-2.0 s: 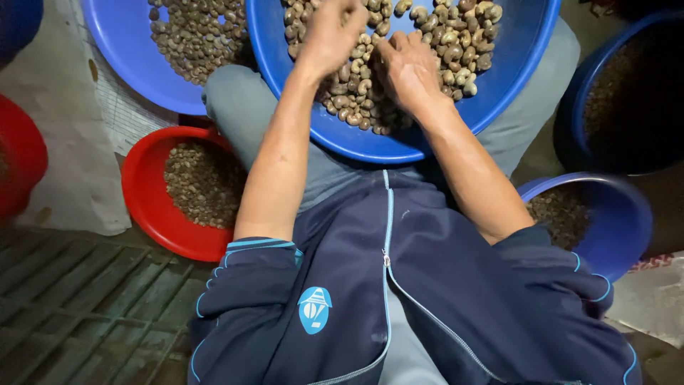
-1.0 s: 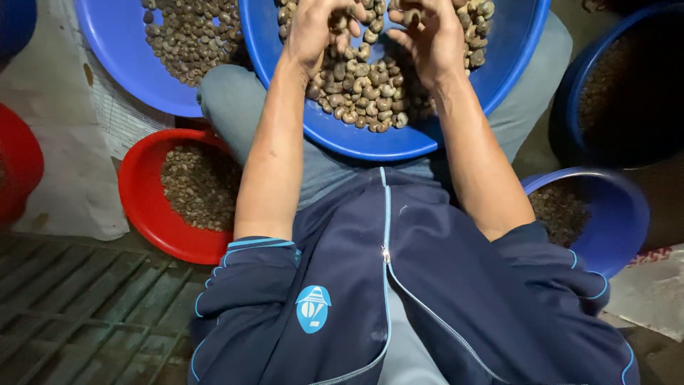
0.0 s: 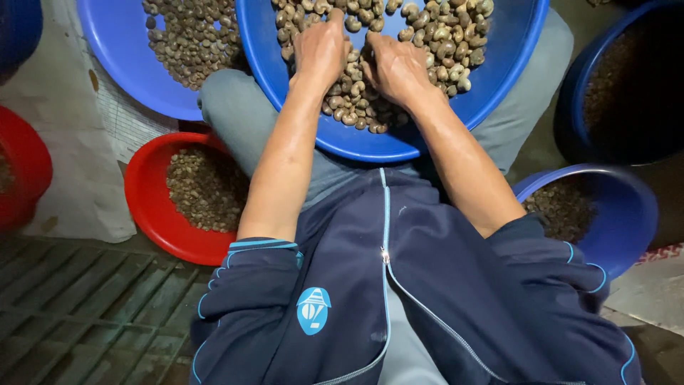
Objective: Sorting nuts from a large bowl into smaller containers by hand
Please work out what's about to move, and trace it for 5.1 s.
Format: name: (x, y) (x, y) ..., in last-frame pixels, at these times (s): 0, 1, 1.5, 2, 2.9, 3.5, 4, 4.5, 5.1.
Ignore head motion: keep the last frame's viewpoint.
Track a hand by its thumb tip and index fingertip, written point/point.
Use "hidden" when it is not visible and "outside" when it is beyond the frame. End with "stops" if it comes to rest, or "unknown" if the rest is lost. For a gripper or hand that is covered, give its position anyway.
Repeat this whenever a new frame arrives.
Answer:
handful of cashew nuts: hidden hidden (332, 23) (340, 24) (354, 26) (222, 28) (188, 51) hidden hidden
left hand: (347, 42)/(335, 22) (350, 38)/(347, 30) outside/(348, 8) outside/(352, 16) outside outside/(209, 14) (109, 38)/(123, 34) (238, 9)/outside (362, 45)/(360, 27)
right hand: (368, 62)/(376, 49) (382, 25)/(392, 30) (396, 16)/(388, 20) (370, 18)/outside (362, 24)/outside (446, 63)/(465, 16) (397, 51)/(407, 1) (384, 84)/(386, 59) (392, 55)/(395, 33)

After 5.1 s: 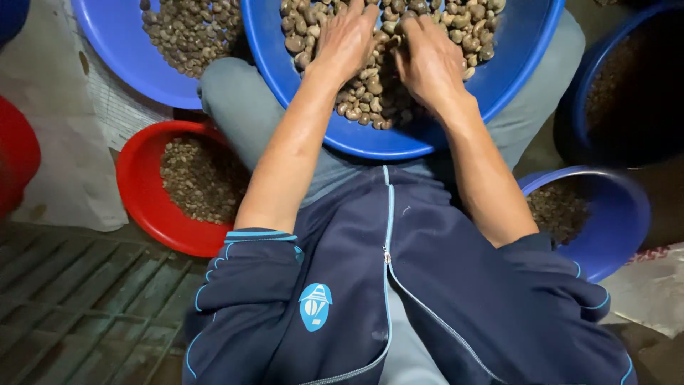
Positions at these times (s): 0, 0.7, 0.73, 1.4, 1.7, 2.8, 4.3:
handful of cashew nuts: hidden (445, 13) (445, 15) (421, 12) (412, 10) hidden (362, 20)
left hand: (369, 38)/(368, 19) (381, 22)/(378, 17) (380, 29)/(375, 23) (378, 52)/(365, 36) (378, 3)/(380, 20) (362, 30)/(367, 2) outside/(374, 3)
right hand: (401, 50)/(405, 27) outside outside (393, 42)/(395, 18) (417, 11)/outside (396, 33)/(399, 14) (408, 40)/(422, 22)

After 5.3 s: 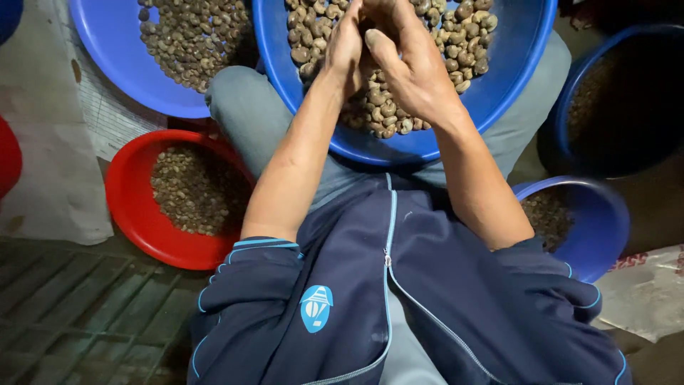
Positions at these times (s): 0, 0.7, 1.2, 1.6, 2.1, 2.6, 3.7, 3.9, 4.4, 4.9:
handful of cashew nuts: (368, 32) (251, 21) hidden hidden hidden hidden hidden hidden hidden hidden
handful of cashew nuts: hidden hidden hidden hidden hidden hidden (446, 52) (439, 45) (423, 30) hidden
left hand: outside/(389, 5) outside (142, 6)/outside (384, 2)/outside (392, 37)/(391, 28) (422, 40)/(408, 37) (354, 3)/(353, 16) (349, 18)/(348, 15) (348, 37)/(360, 7) (358, 50)/(367, 30)
right hand: (375, 39)/(361, 2) (426, 77)/(436, 68) (408, 93)/(416, 70) (408, 90)/(416, 76) (407, 93)/(416, 75) (406, 93)/(415, 78) (458, 17)/(440, 23) outside/(427, 16) outside/(415, 11) outside/(403, 1)

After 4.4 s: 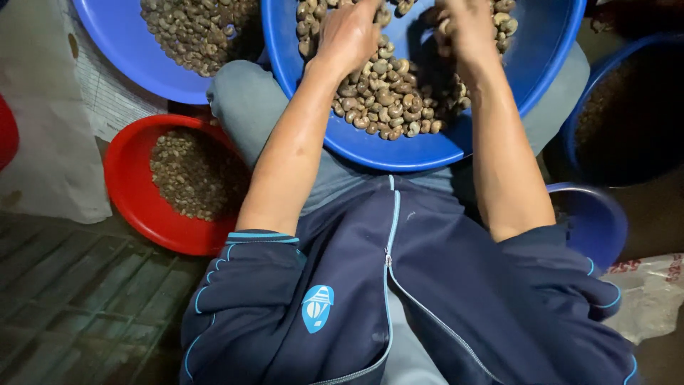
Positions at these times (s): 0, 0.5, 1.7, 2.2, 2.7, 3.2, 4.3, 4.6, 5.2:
handful of cashew nuts: (444, 27) hidden (439, 49) (458, 44) (467, 37) (476, 29) (432, 16) (394, 36) (385, 35)
left hand: (366, 30)/outside (375, 44)/(385, 24) (380, 9)/(374, 3) outside (383, 22)/(384, 12) (381, 29)/(375, 53) (387, 11)/(397, 6) (370, 0)/outside outside/(401, 8)
right hand: outside/(437, 6) outside (444, 21)/(434, 32) outside/(458, 37) (414, 42)/(433, 39) outside/(476, 8) outside (414, 23)/(399, 4) (444, 35)/outside

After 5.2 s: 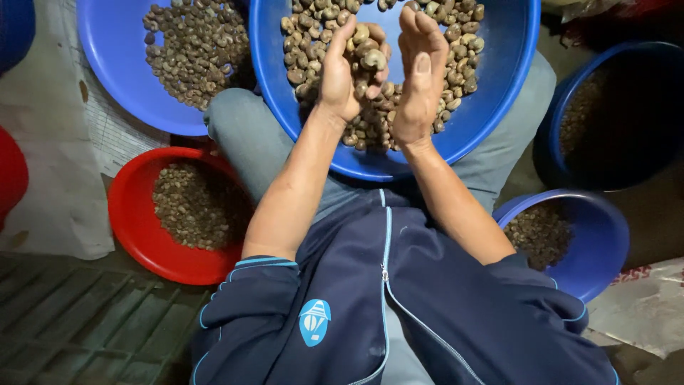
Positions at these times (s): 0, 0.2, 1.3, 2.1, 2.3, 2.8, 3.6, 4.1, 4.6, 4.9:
handful of cashew nuts: (364, 58) (348, 49) hidden hidden hidden hidden hidden hidden hidden hidden
left hand: (348, 19)/(377, 33) (330, 14)/(360, 27) (188, 19)/(185, 10) (325, 27)/(319, 29) (328, 32)/(341, 14) (354, 62)/(350, 45) (346, 53)/(348, 55) (355, 53)/(358, 56) (345, 76)/(345, 63) (349, 68)/(346, 64)
right hand: (416, 56)/(414, 16) (389, 68)/(388, 49) (360, 134)/(353, 125) (394, 66)/(398, 33) (433, 80)/(440, 58) (415, 95)/(422, 78) (413, 91)/(419, 71) (404, 92)/(412, 80) (421, 76)/(416, 68) (404, 58)/(410, 68)

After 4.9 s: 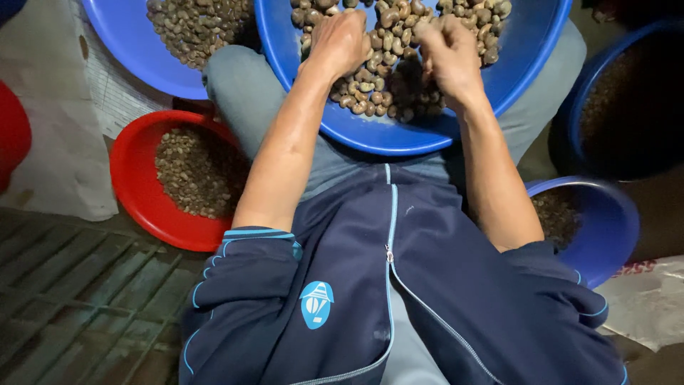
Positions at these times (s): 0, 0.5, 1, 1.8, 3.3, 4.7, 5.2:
handful of cashew nuts: hidden hidden hidden (432, 28) (435, 21) (448, 8) (382, 30)
left hand: (359, 39)/(357, 34) outside/(368, 17) (351, 51)/(352, 42) (368, 47)/(363, 36) (365, 39)/(372, 30) (378, 12)/(388, 6) outside/(395, 0)
right hand: (421, 29)/(427, 41) (389, 50)/(392, 26) (394, 50)/(398, 18) (438, 6)/(431, 3) outside/(442, 1) outside (432, 9)/outside

